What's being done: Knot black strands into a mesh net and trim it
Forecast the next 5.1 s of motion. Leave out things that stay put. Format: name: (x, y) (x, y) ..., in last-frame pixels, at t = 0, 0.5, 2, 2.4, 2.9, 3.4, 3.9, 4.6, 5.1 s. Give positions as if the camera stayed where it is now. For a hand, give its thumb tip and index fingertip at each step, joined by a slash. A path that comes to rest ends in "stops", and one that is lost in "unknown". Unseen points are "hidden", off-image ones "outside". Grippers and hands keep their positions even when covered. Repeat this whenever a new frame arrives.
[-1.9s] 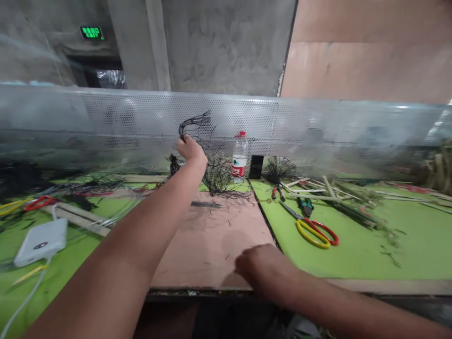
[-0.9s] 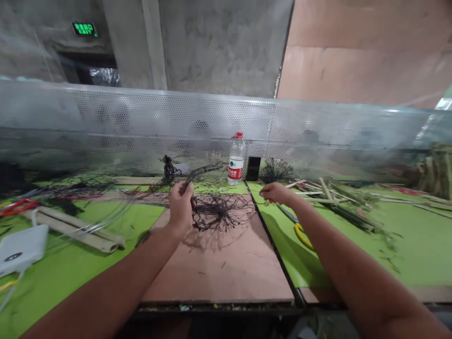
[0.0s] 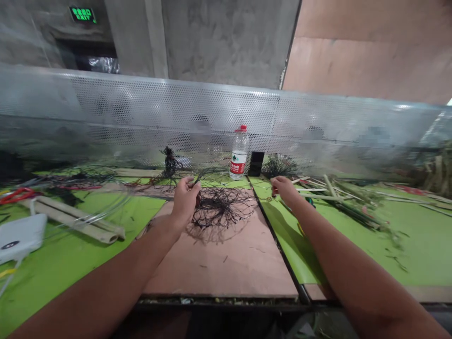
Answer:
black strand mesh net: (218, 203) (225, 207) (232, 213) (229, 219) (231, 219) (221, 213) (217, 180) (218, 208) (220, 215)
single dark brown strand: (272, 196) (251, 197) hidden hidden (248, 196) (377, 256) (297, 243) (264, 248) (265, 244)
left hand: (200, 182)/(195, 178) (222, 198)/(223, 184) (236, 192)/(239, 200) (239, 200)/(236, 212) (237, 200)/(242, 198) (219, 206)/(225, 182) (206, 155)/(204, 155) (215, 182)/(213, 187) (216, 187)/(218, 181)
right hand: (271, 179)/(272, 185) (252, 183)/(252, 190) (267, 176)/(259, 171) (244, 211)/(229, 180) (263, 178)/(263, 182) (403, 126)/(395, 144) (290, 174)/(290, 178) (243, 201)/(242, 207) (242, 198)/(239, 202)

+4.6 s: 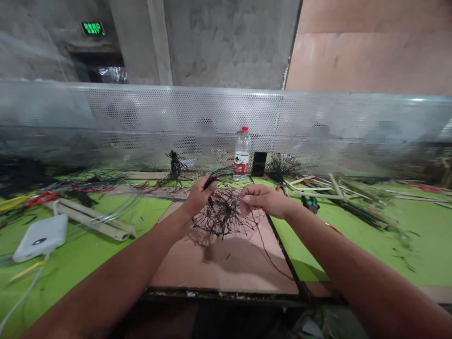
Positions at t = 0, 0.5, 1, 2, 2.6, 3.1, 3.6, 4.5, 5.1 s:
black strand mesh net: (221, 208) (222, 215) (220, 215) (235, 216) (241, 222) (233, 210) (231, 212) (242, 217) (245, 221)
single dark brown strand: (263, 245) (265, 242) (256, 250) (274, 238) (277, 234) (283, 231) (283, 233) (282, 238) (278, 247)
left hand: (217, 183)/(216, 188) (218, 187)/(221, 182) (216, 186)/(216, 185) (232, 213)/(234, 182) (240, 215)/(248, 219) (237, 164)/(232, 167) (249, 166)/(248, 167) (230, 195)/(236, 176) (234, 200)/(236, 203)
right hand: (244, 201)/(243, 206) (243, 198)/(240, 201) (237, 214)/(233, 218) (260, 176)/(262, 176) (263, 177)/(265, 177) (278, 172)/(281, 175) unknown

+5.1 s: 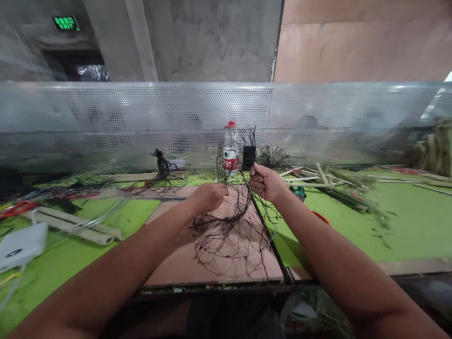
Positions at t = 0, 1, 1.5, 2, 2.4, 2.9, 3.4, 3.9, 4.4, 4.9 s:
black strand mesh net: (232, 215) (239, 202) (239, 184) (235, 193) (234, 212) (226, 212) (230, 206) (227, 207) (222, 203) (223, 204)
single dark brown strand: (263, 237) (268, 236) (275, 232) (265, 236) (273, 226) (271, 247) (273, 250) (267, 250) (272, 255) (273, 258)
left hand: (221, 195)/(223, 198) (250, 189)/(254, 188) (245, 168)/(245, 169) (249, 176)/(250, 174) (244, 181)/(245, 183) (243, 183)/(246, 178) (216, 221)/(224, 218) (212, 218)/(218, 224) (208, 221)/(213, 225) (212, 213)/(215, 219)
right hand: (254, 164)/(255, 173) (249, 166)/(251, 174) (269, 162)/(274, 167) (241, 174)/(245, 177) (266, 159)/(267, 163) (233, 194)/(242, 197) (236, 187)/(247, 191) (241, 180)/(247, 183) (226, 221)/(220, 221) (224, 222)/(222, 225)

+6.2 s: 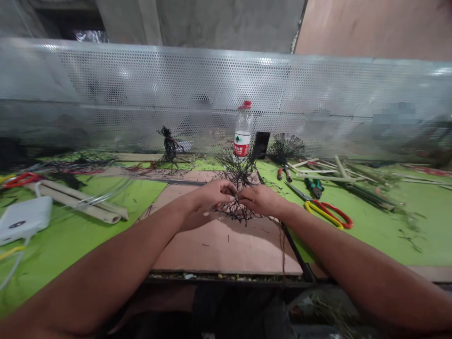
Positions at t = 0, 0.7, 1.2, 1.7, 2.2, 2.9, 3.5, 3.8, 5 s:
left hand: (234, 200)/(237, 194) (231, 201)/(231, 206) (232, 209)/(228, 212) (225, 205)/(236, 207) (235, 206)/(231, 210) (236, 206)/(228, 209) (241, 199)/(241, 191) (245, 196)/(244, 190) (236, 182)/(235, 187)
right hand: (241, 201)/(239, 202) (242, 200)/(240, 200) (243, 199)/(241, 201) (243, 199)/(241, 200) (243, 198)/(240, 200) (246, 192)/(245, 186) (243, 184)/(247, 186) (259, 165)/(246, 182) (240, 191)/(236, 187)

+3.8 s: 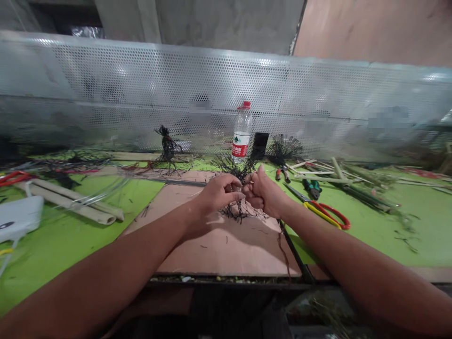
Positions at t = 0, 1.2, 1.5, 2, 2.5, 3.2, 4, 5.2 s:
left hand: (244, 196)/(243, 190) (235, 182)/(234, 187) (237, 182)/(235, 186) (238, 189)/(234, 194) (238, 182)/(234, 188) (238, 181)/(232, 189) (231, 170)/(226, 187) unknown
right hand: (258, 166)/(246, 183) (239, 192)/(235, 187) (242, 188)/(241, 191) (241, 189)/(240, 192) (241, 188)/(240, 185) (244, 185)/(239, 186) (244, 184)/(251, 193) (239, 209)/(242, 214)

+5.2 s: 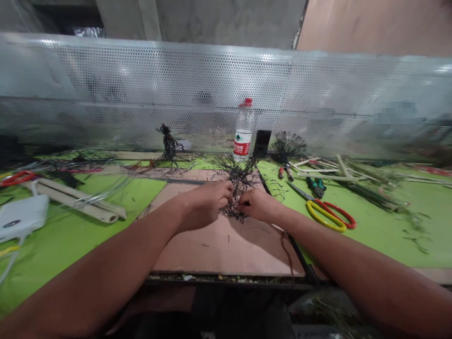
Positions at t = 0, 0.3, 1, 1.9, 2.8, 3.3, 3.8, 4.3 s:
right hand: (241, 207)/(243, 213) (238, 210)/(241, 215) (237, 209)/(238, 212) (238, 207)/(239, 210) (239, 206)/(240, 211) (241, 208)/(239, 208) (241, 209)/(239, 208) (241, 199)/(240, 202)

